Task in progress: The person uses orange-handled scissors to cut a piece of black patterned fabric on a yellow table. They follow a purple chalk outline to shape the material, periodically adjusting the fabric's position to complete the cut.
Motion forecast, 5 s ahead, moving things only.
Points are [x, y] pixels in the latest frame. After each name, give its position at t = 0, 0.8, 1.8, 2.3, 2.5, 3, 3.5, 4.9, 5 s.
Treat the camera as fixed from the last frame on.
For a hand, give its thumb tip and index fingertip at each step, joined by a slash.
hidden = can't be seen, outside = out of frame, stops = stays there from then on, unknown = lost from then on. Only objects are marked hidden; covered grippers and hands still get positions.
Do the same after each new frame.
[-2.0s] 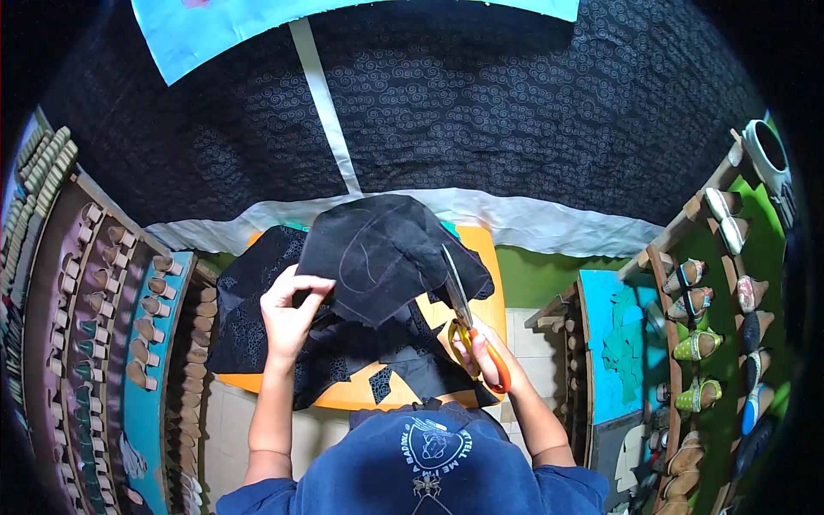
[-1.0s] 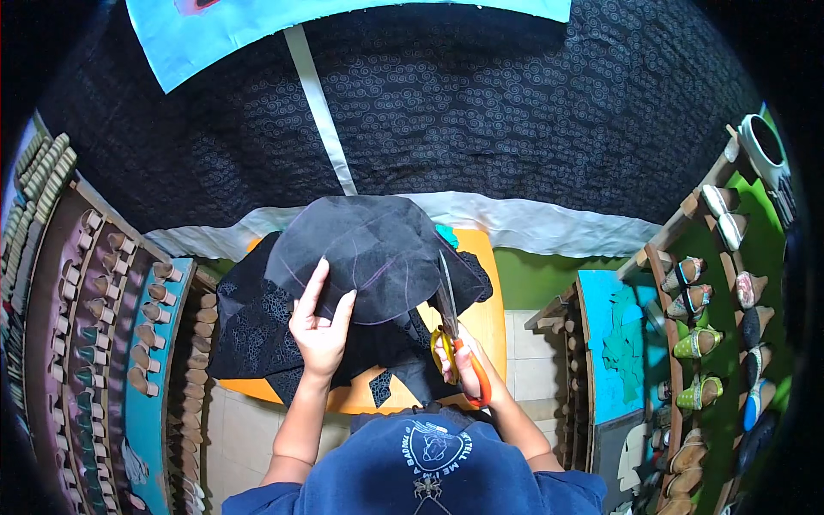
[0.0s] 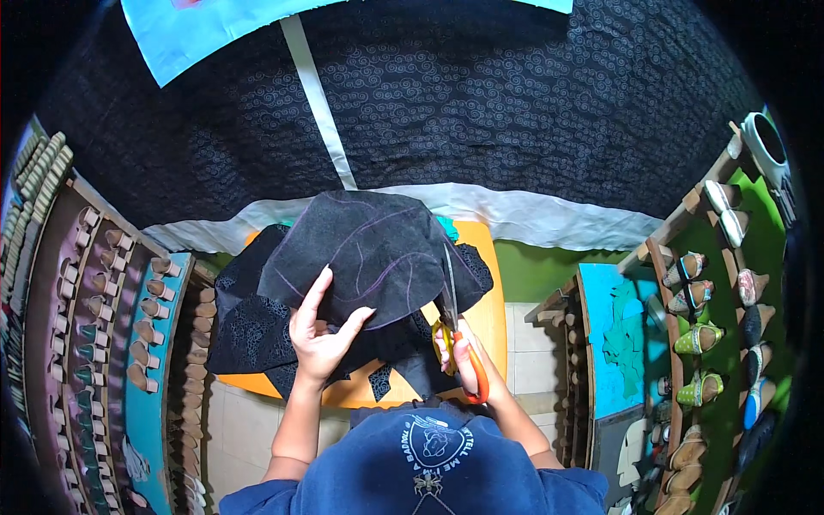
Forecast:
left hand: [370, 312]/[328, 267] [356, 309]/[310, 263] [355, 308]/[319, 253] [355, 302]/[317, 245] [357, 305]/[321, 245] [350, 301]/[317, 245] [349, 301]/[323, 245] [351, 306]/[330, 250] [351, 306]/[330, 250]
right hand: [458, 341]/[439, 334] [453, 346]/[448, 342] [454, 350]/[446, 341] [454, 357]/[442, 344] [463, 360]/[441, 350] [462, 356]/[439, 348] [464, 352]/[431, 342] [457, 349]/[435, 347] [456, 349]/[435, 347]

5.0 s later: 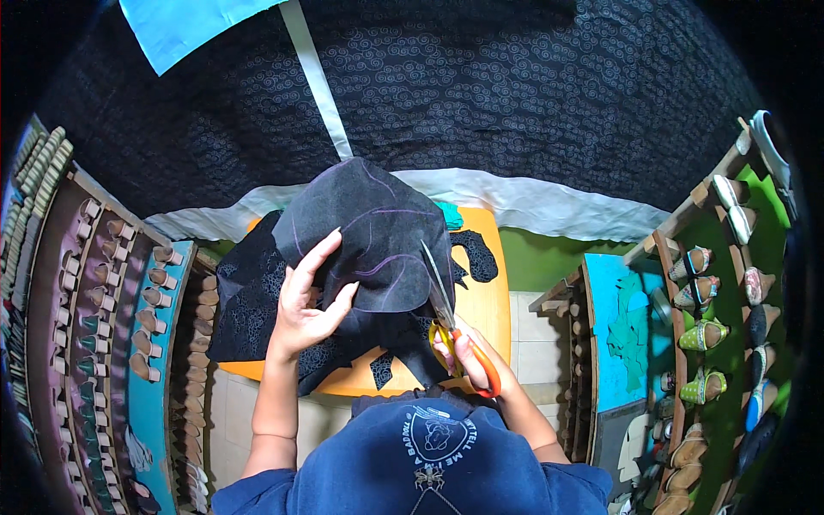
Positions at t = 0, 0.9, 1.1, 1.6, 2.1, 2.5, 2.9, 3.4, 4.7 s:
black fabric piece with purple chalk outlines: [364, 236] [387, 255] [389, 254] [374, 253] [376, 260] stops
left hand: [351, 292]/[329, 234] [338, 275]/[307, 262] [350, 274]/[296, 253] [408, 291]/[354, 245] [413, 296]/[348, 255] [408, 300]/[344, 256] [410, 302]/[342, 257] [406, 300]/[342, 251] [403, 297]/[360, 243]
right hand: [458, 337]/[437, 335] [442, 349]/[439, 338] [439, 349]/[441, 340] [445, 351]/[426, 340] [446, 351]/[425, 342] [447, 355]/[428, 344] stops

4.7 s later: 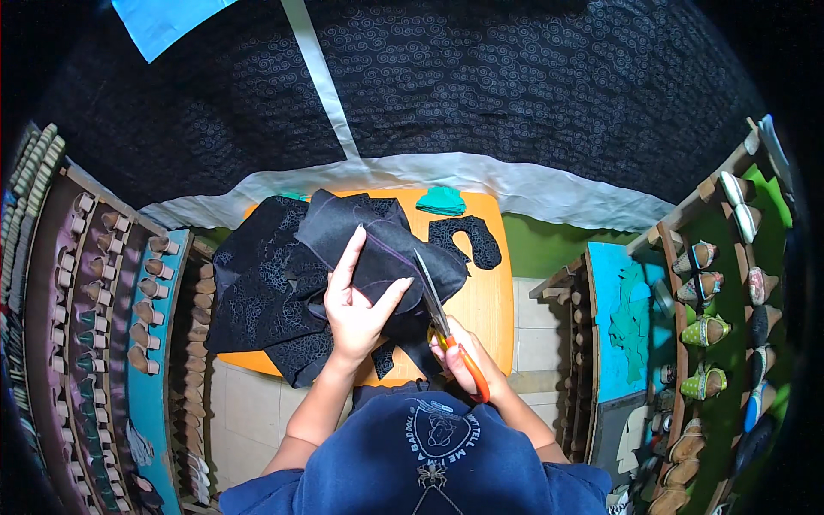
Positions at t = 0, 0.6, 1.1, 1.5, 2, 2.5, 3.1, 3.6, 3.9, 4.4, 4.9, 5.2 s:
black fabric piece with purple chalk outlines: [380, 252] [384, 253] [391, 256] [391, 258] [396, 260] [399, 268] [402, 276] [401, 277] [405, 283] [408, 288] [413, 293] [413, 293]
left hand: [407, 287]/[362, 231] [411, 293]/[367, 224] [409, 297]/[381, 226] [409, 291]/[381, 228] [410, 295]/[388, 229] [415, 306]/[394, 234] [420, 316]/[393, 236] [419, 318]/[393, 239] [404, 303]/[395, 245] [412, 316]/[391, 241] [420, 322]/[400, 248] [419, 325]/[403, 251]
right hand: [449, 350]/[436, 337] [449, 348]/[434, 335] [448, 348]/[437, 338] [445, 351]/[434, 340] [447, 352]/[433, 338] [447, 351]/[434, 346] [440, 353]/[433, 350] [434, 354]/[437, 355] [434, 354]/[432, 347] [441, 355]/[435, 359] stops

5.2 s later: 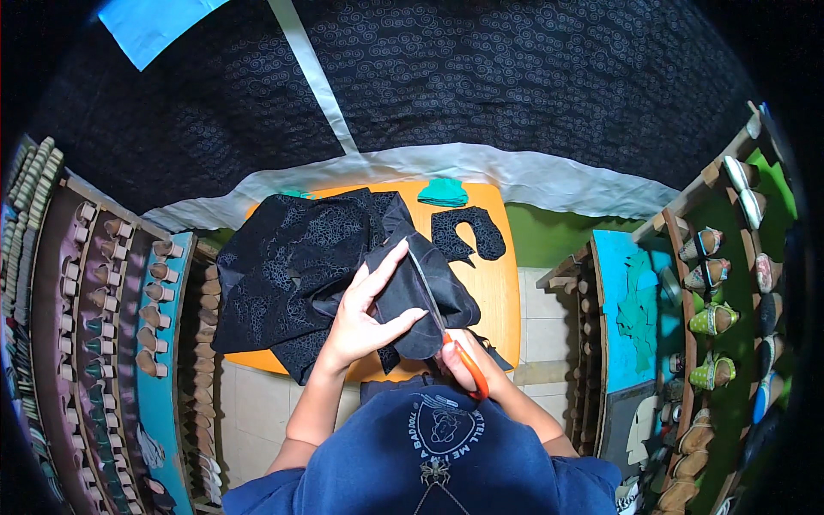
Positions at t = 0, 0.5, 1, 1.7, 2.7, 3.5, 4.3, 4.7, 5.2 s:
black fabric piece with purple chalk outlines: [415, 287] [411, 283] [413, 283] [408, 284] [399, 274] [400, 283] stops
left hand: [422, 319]/[402, 244] [398, 296]/[392, 249] [394, 311]/[406, 265] [398, 317]/[409, 256] [397, 307]/[402, 241] [403, 318]/[408, 243] [409, 324]/[400, 248] [402, 309]/[397, 251] [409, 316]/[397, 254]
right hand: [443, 347]/[441, 355] [438, 352]/[441, 357] [431, 361]/[441, 362] [434, 360]/[443, 364] [444, 356]/[443, 352] [442, 353]/[435, 338] [445, 361]/[437, 347] stops

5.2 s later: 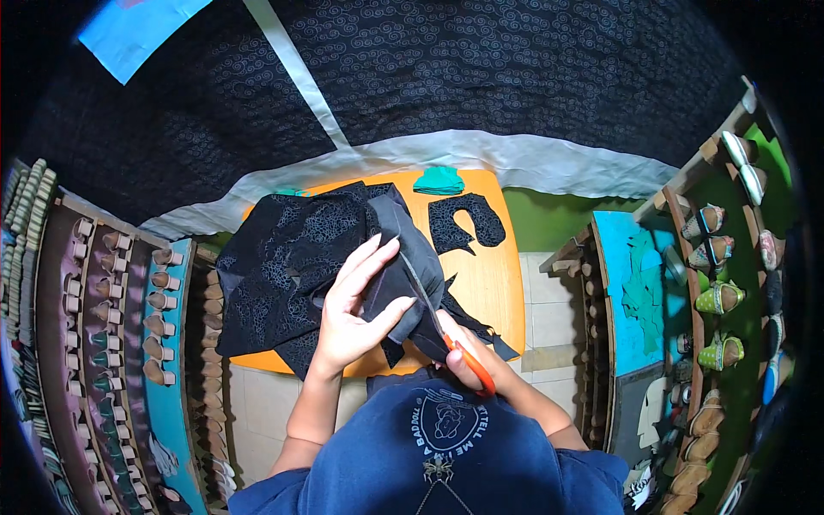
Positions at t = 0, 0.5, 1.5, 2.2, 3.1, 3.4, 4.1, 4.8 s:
black fabric piece with purple chalk outlines: [397, 278] [394, 281] [389, 281] [387, 289] [384, 283] [384, 283] stops
left hand: [408, 309]/[392, 246] [413, 309]/[376, 248] [398, 303]/[365, 248] [402, 311]/[357, 256] [392, 306]/[371, 247] [393, 310]/[373, 248] [393, 315]/[366, 254] [397, 317]/[367, 257]
right hand: [450, 354]/[434, 334] [450, 357]/[436, 331] [446, 358]/[431, 334] [450, 364]/[430, 335] [438, 357]/[425, 339] [434, 358]/[430, 341] [446, 362]/[434, 344] [447, 364]/[434, 345]

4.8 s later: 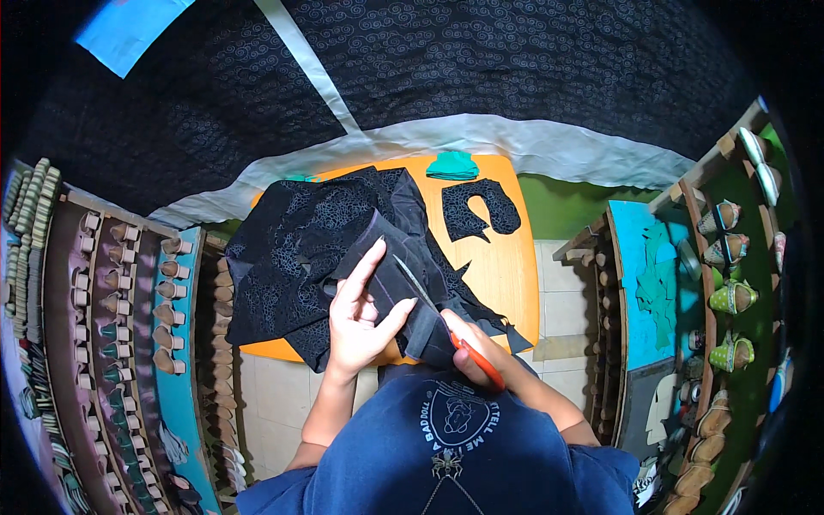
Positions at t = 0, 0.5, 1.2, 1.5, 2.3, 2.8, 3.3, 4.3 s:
left hand: [409, 307]/[378, 246] [405, 306]/[372, 259] [386, 317]/[386, 255] [391, 309]/[393, 251] [398, 308]/[397, 240] [415, 316]/[398, 242] [422, 316]/[397, 242] [399, 298]/[379, 240]
right hand: [460, 358]/[447, 336] [453, 358]/[442, 333] [442, 362]/[445, 335] [440, 354]/[444, 334] [449, 355]/[447, 335] [461, 359]/[445, 338] stops

